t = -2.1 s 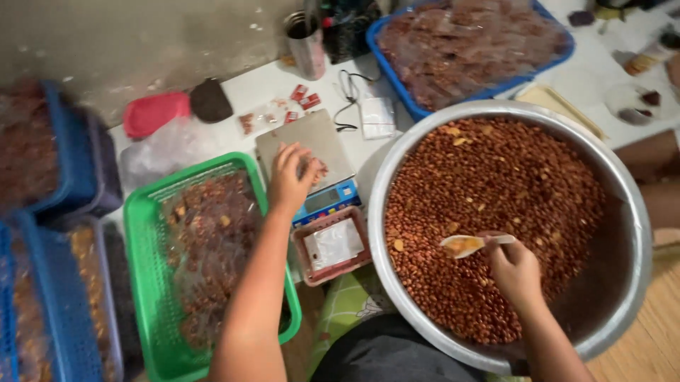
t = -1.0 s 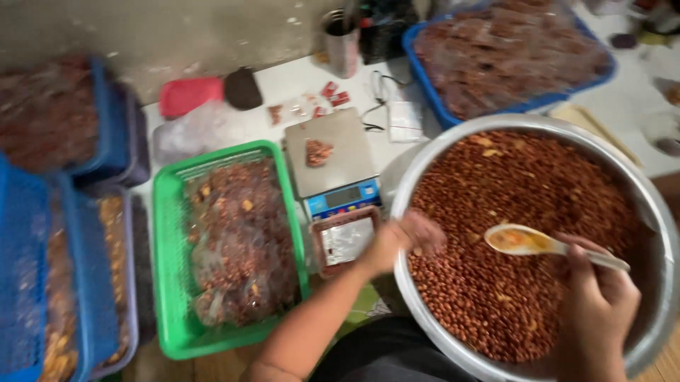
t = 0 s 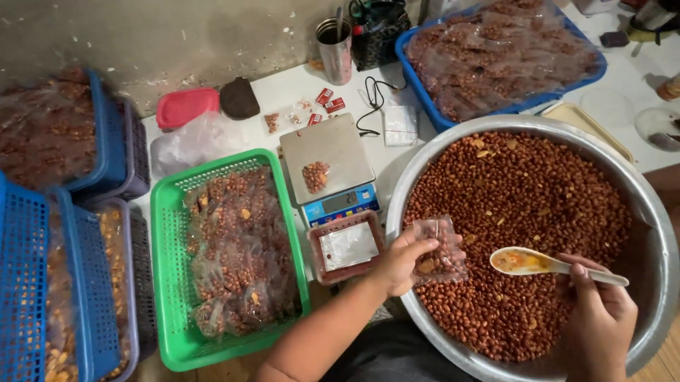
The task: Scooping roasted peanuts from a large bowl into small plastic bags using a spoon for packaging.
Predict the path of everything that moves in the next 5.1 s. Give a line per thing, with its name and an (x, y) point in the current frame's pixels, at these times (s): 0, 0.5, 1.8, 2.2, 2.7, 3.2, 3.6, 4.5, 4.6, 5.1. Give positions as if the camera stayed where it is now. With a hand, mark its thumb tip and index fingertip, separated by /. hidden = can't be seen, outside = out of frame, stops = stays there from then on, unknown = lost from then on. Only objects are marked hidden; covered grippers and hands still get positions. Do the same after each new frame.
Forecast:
white plastic spoon: (552, 265) (560, 268) (530, 225) (485, 243) (503, 262) (510, 254) (526, 264) (509, 260) (506, 258) (526, 237)
small clear peanut bag: (438, 251) (416, 220) hidden hidden hidden hidden hidden hidden hidden hidden
small clear peanut bag: hidden hidden hidden hidden (387, 233) (471, 263) (398, 189) (333, 172) stops
small clear peanut bag: hidden hidden hidden hidden hidden hidden hidden hidden (350, 218) (446, 263)
left hand: (436, 243)/(448, 226) (409, 205)/(417, 210) (347, 212)/(343, 212) (343, 248)/(352, 235) (378, 215)/(398, 219) (478, 285)/(475, 266) (396, 181)/(405, 193) (347, 229)/(355, 222) (346, 210)/(360, 216) (455, 272)/(451, 263)
right hand: (577, 265)/(564, 257) (583, 267)/(574, 259) (508, 145)/(497, 136) (487, 245)/(486, 240) (520, 259)/(510, 254) (519, 258)/(509, 249) (532, 275)/(527, 272) (531, 254)/(517, 254) (527, 251)/(513, 250) (550, 233)/(531, 228)

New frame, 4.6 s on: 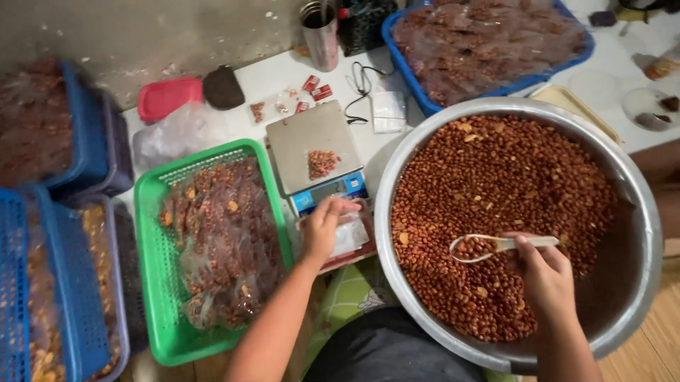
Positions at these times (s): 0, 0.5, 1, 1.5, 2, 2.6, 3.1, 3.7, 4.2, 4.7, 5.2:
white plastic spoon: (499, 245) (519, 224) (542, 224) (552, 241) (560, 251) (510, 260) (515, 254) (532, 244) (549, 239) (553, 249) (555, 251)
small clear peanut bag: (323, 162) (323, 162) (323, 162) (323, 162) (431, 245) (434, 250) (307, 162) (312, 166) (312, 166) (312, 166) (392, 210)
small clear peanut bag: (342, 210) (439, 252) (430, 222) (299, 148) (301, 148) (301, 148) (301, 148) (445, 251) (444, 250) (294, 145) (295, 144)
left hand: (338, 202)/(353, 207) (450, 261)/(445, 253) (431, 215)/(442, 221) (330, 173)/(333, 171) (430, 232)/(443, 221) (434, 225)/(434, 236) (317, 174)/(317, 155) (448, 262)/(463, 231) (442, 244)/(451, 249) (326, 169)/(321, 165) (389, 193)/(382, 186)
right hand: (520, 238)/(506, 238) (544, 219)/(525, 216) (563, 239)/(554, 228) (578, 246)/(567, 236) (586, 258)/(574, 246) (528, 257)/(522, 262) (536, 252)/(526, 246) (556, 245)/(541, 238) (574, 241)/(564, 232) (576, 246)/(569, 240) (579, 249)/(572, 241)

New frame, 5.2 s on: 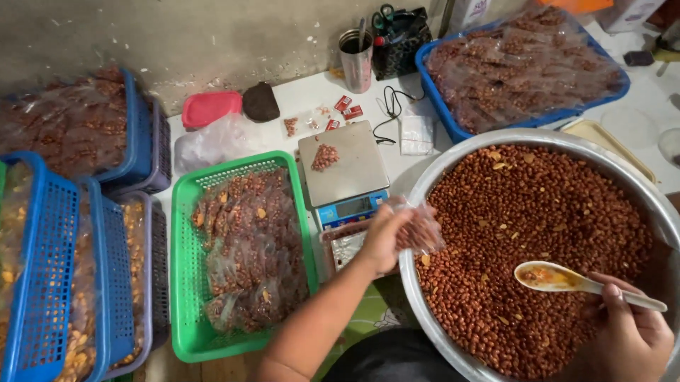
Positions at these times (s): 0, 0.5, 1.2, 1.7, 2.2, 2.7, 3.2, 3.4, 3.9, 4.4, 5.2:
white plastic spoon: (582, 283) (600, 306) (583, 298) (574, 294) (571, 280) (554, 238) (517, 284) (528, 279) (558, 262) (573, 250) (520, 283)
small clear peanut bag: (416, 227) (463, 275) (457, 286) (330, 172) (274, 214) hidden hidden hidden hidden hidden hidden
small clear peanut bag: (325, 157) (325, 157) (325, 157) (325, 157) (279, 208) hidden hidden hidden hidden hidden hidden
small clear peanut bag: hidden hidden hidden hidden hidden hidden hidden (359, 213) (478, 276) (486, 266) (352, 183)
left hand: (413, 210)/(407, 203) (459, 261)/(481, 255) (458, 260)/(477, 273) (347, 183)/(348, 168) (292, 208)/(265, 202) (361, 253)/(358, 236) (366, 253)/(366, 245) (358, 217)/(367, 205) (481, 284)/(475, 279) (481, 279)/(491, 266) (362, 253)/(365, 246)
right hand: (608, 283)/(601, 275) (629, 307)/(617, 298) (608, 297)/(598, 289) (601, 294)/(589, 284) (603, 274)/(584, 266) (564, 249)/(566, 243) (533, 278)/(524, 286) (548, 275)/(536, 275) (581, 261)/(565, 256) (597, 251)/(584, 244) (541, 280)/(530, 278)

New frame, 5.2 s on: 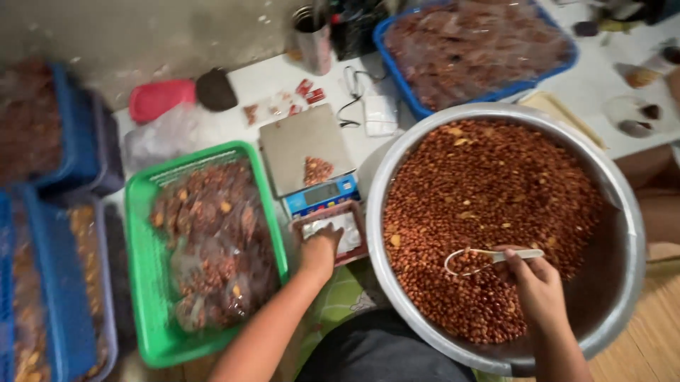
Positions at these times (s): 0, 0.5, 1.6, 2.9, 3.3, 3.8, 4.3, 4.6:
white plastic spoon: (490, 257) (483, 249) (511, 229) (540, 259) (523, 259) (529, 262) (533, 266) (536, 269)
small clear peanut bag: (318, 170) (318, 170) (318, 170) (426, 259) (314, 182) (296, 173) stops
small clear peanut bag: hidden (341, 213) (439, 248) (299, 156) (299, 156) (379, 200) (431, 262) (431, 272)
left hand: (338, 241)/(341, 234) (337, 205)/(349, 208) (441, 247)/(447, 238) (423, 229)/(441, 237) (336, 186)/(338, 179) (373, 184)/(370, 180) (431, 255)/(444, 231) (425, 238)/(438, 247)
right hand: (509, 252)/(499, 252) (505, 243)/(489, 242) (534, 250)/(519, 238) (564, 263)/(555, 254) (544, 260)/(535, 253) (550, 263)/(540, 256) (554, 268)/(544, 259) (560, 268)/(549, 261)

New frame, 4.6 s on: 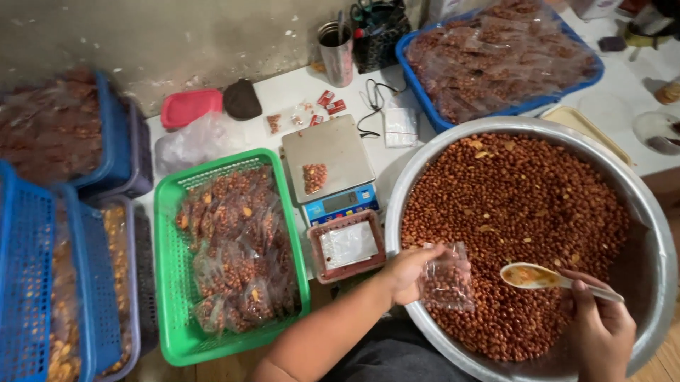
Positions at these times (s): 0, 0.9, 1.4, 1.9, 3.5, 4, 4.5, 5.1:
white plastic spoon: (556, 280) (548, 267) (545, 262) (513, 260) hidden hidden (536, 244) (492, 269)
small clear peanut bag: (314, 176) (246, 212) (243, 228) hidden hidden hidden hidden hidden
small clear peanut bag: (446, 278) (251, 206) (246, 222) hidden hidden hidden hidden hidden
left hand: (441, 244)/(454, 254) (252, 206)/(253, 204) (245, 216)/(241, 213) (350, 252)/(350, 242) (339, 186)/(330, 162) (245, 228)/(241, 226) (250, 217)/(239, 223) (351, 255)/(356, 244)

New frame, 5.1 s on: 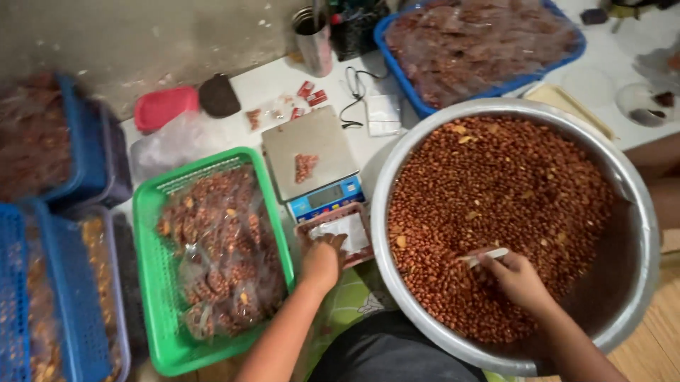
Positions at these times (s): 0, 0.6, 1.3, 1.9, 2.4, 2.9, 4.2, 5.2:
white plastic spoon: (481, 258) (492, 239) (521, 219) (543, 222) (502, 267) (524, 247) (525, 249) (512, 244)
small clear peanut bag: (306, 167) (306, 167) (306, 167) (306, 167) (306, 167) (404, 227) (308, 183) (295, 165)
small clear peanut bag: hidden (337, 214) (446, 253) (454, 231) (299, 151) (305, 146) (305, 146) (440, 266)
left hand: (341, 252)/(345, 240) (331, 210)/(348, 217) (452, 255)/(450, 252) (456, 227)/(464, 228) (331, 172)/(322, 154) (410, 229)/(419, 212) (320, 185)/(325, 182) (441, 287)/(451, 242)
right hand: (483, 253)/(477, 260) (511, 232)/(499, 232) (543, 218)/(526, 214) (562, 242)/(552, 230) (520, 264)/(514, 261) (544, 245)/(532, 240) (544, 251)/(538, 241) (536, 251)/(526, 240)

